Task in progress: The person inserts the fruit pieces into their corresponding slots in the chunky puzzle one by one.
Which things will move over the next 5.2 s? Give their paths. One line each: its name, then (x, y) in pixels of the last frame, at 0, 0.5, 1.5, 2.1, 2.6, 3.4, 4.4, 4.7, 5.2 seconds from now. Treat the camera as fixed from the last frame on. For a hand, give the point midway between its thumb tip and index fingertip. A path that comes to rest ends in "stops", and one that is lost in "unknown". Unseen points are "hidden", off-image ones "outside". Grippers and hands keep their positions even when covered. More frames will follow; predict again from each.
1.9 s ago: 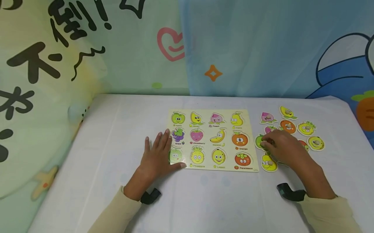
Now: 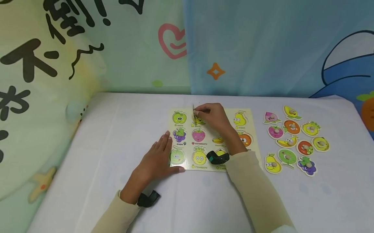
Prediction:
green apple puzzle piece: (193, 115) (182, 114) (178, 118) stops
right hand: (203, 112) (191, 113) (186, 116) (186, 115) (193, 116) (217, 112) (276, 103) (293, 107) (294, 111)

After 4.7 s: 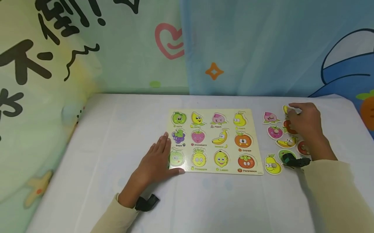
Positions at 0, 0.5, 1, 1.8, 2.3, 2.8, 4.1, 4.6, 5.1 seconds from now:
yellow mango puzzle piece: (289, 111) (288, 112) (287, 110) (274, 111) (272, 111) (269, 107) (226, 110) (211, 114) (201, 115)
right hand: (292, 106) (293, 110) (292, 111) (289, 107) (278, 111) (275, 107) (233, 112) (218, 114) (209, 116)

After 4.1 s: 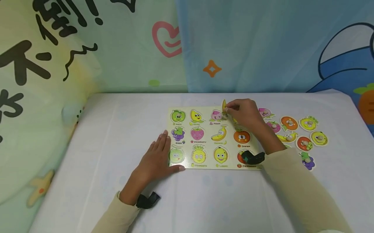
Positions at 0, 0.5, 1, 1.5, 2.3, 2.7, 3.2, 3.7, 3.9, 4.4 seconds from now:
yellow mango puzzle piece: (224, 107) (209, 111) (199, 113) (195, 115) stops
right hand: (232, 109) (217, 111) (207, 113) (201, 116) (201, 116) (203, 114) (211, 113) (242, 109) (254, 105) (267, 112)

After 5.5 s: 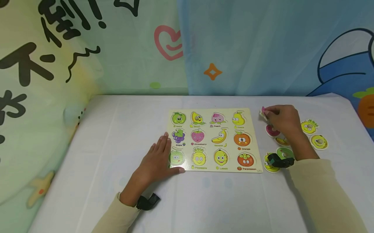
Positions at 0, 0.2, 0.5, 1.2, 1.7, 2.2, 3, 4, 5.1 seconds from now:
pink peach puzzle piece: (264, 113) (260, 113) (256, 108) (230, 111) (220, 115) (218, 116) stops
right hand: (269, 111) (267, 110) (261, 105) (237, 109) (229, 113) (226, 116) (223, 117) (233, 116) (285, 124)

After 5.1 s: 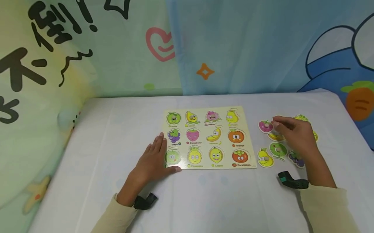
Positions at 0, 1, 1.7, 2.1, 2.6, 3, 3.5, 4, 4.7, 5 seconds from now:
yellow pear puzzle piece: (265, 159) (264, 160) (264, 160) (263, 150) (252, 130) (243, 123) (235, 116) (233, 116) stops
right hand: (277, 121) (269, 154) (269, 159) (269, 149) (258, 131) (251, 121) (242, 117) (241, 115) stops

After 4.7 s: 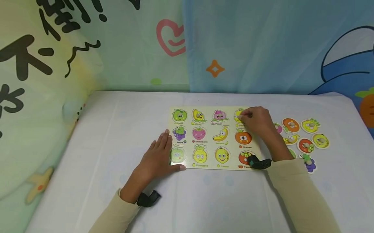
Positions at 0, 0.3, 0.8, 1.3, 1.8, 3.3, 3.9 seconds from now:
purple grape puzzle piece: (309, 163) (309, 163) (309, 163) (309, 163) (309, 163) (302, 165) (272, 144)
right hand: (246, 116) (246, 116) (249, 117) (265, 121) (288, 135) (308, 162) (279, 142)

